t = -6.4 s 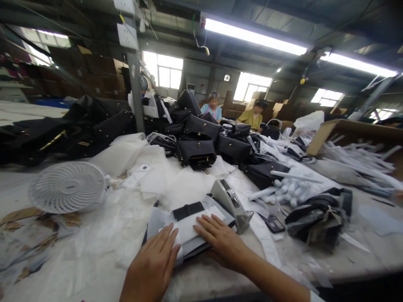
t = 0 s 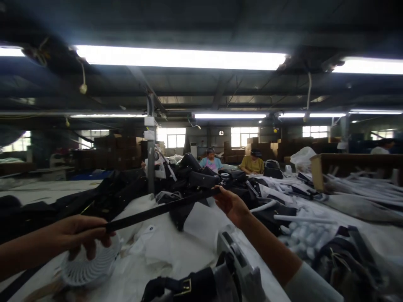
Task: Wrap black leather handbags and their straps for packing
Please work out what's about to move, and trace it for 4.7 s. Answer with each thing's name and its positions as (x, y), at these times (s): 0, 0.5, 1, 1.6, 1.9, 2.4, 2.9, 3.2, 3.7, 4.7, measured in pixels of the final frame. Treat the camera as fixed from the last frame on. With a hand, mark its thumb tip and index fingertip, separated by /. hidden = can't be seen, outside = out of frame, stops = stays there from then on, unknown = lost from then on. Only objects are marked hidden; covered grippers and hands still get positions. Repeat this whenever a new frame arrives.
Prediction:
black handbag wrapped in white sheet: (192, 289) (192, 289) (192, 289) (192, 289) (204, 299) (206, 299) outside outside outside outside
long black leather strap: (151, 214) (150, 276) (163, 269) (226, 238) (224, 241) (223, 256) (228, 266) (228, 270) stops
right hand: (221, 189)/(217, 187) (225, 229)/(219, 230) (244, 242)/(241, 240) (242, 246)/(237, 242) (235, 264)/(230, 247) (235, 269)/(233, 261) (234, 283)/(233, 271) (233, 286)/(233, 275) stops

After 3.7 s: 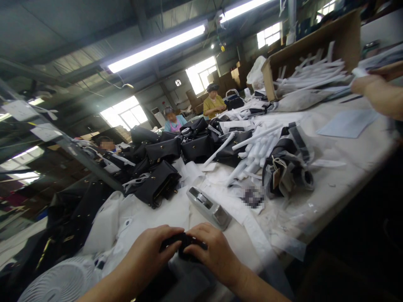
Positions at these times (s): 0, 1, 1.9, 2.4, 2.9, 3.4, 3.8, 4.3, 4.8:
black handbag wrapped in white sheet: (176, 279) (171, 279) (169, 281) (172, 282) (183, 288) (183, 297) (185, 294) stops
long black leather strap: (175, 240) (176, 240) (181, 242) (181, 244) (185, 250) (191, 254) (203, 250) (190, 253) (184, 255)
left hand: (180, 244)/(187, 236) (179, 247)/(182, 243) (181, 238)/(177, 240) (182, 239)/(188, 235) (193, 259)/(192, 251) (190, 258)/(188, 255) (190, 259)/(190, 255) (190, 259)/(190, 254) (186, 257)/(183, 250)
right hand: (184, 251)/(183, 237) (184, 251)/(184, 239) (186, 253)/(187, 231) (186, 254)/(188, 236) (193, 253)/(189, 237) (208, 251)/(204, 238) (238, 241)/(229, 236) (206, 254)/(199, 247) (194, 256)/(194, 254)

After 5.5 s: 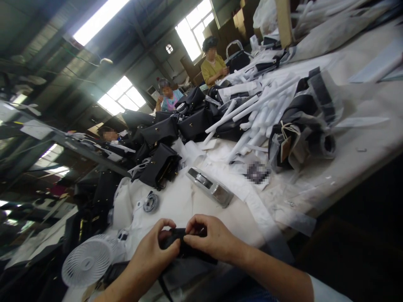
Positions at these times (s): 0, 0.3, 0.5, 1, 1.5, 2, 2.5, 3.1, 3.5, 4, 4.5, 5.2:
black handbag wrapped in white sheet: (176, 270) (176, 273) (174, 276) (177, 273) (165, 273) (158, 260) stops
long black leather strap: (174, 237) (173, 239) (173, 243) (173, 237) (155, 268) outside outside (46, 295) (140, 266) (165, 203) (126, 227) (113, 247)
left hand: (179, 241)/(174, 229) (177, 245)/(177, 233) (178, 247)/(178, 240) (178, 243)/(177, 230) (159, 273)/(163, 246) outside outside outside/(50, 295) (136, 256)/(136, 242) (102, 261)/(113, 238) (51, 280)/(75, 259) (41, 293)/(51, 280)
right hand: (186, 240)/(187, 236) (185, 245)/(185, 239) (182, 250)/(182, 242) (184, 244)/(188, 238) (188, 256)/(173, 228) outside/(113, 301) outside (50, 295)/outside (104, 256)/(128, 249) (124, 255)/(147, 251) (60, 271)/(86, 266) (27, 299)/(58, 279)

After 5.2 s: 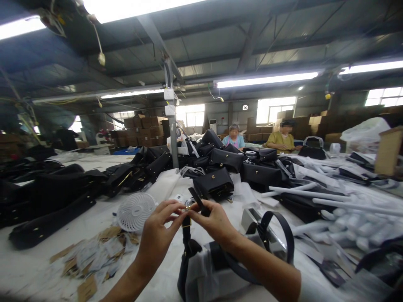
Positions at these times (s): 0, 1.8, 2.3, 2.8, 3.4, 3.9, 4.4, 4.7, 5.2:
long black leather strap: (283, 231) hidden hidden (309, 278) (287, 256) (284, 259) (276, 259) (278, 249) (268, 275)

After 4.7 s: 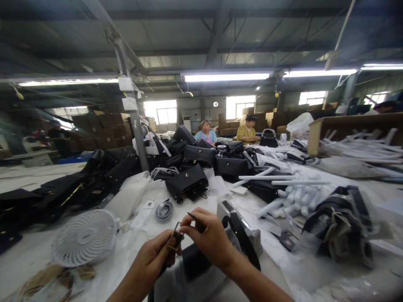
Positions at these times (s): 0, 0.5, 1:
long black leather strap: (246, 243) (238, 275) (230, 234)

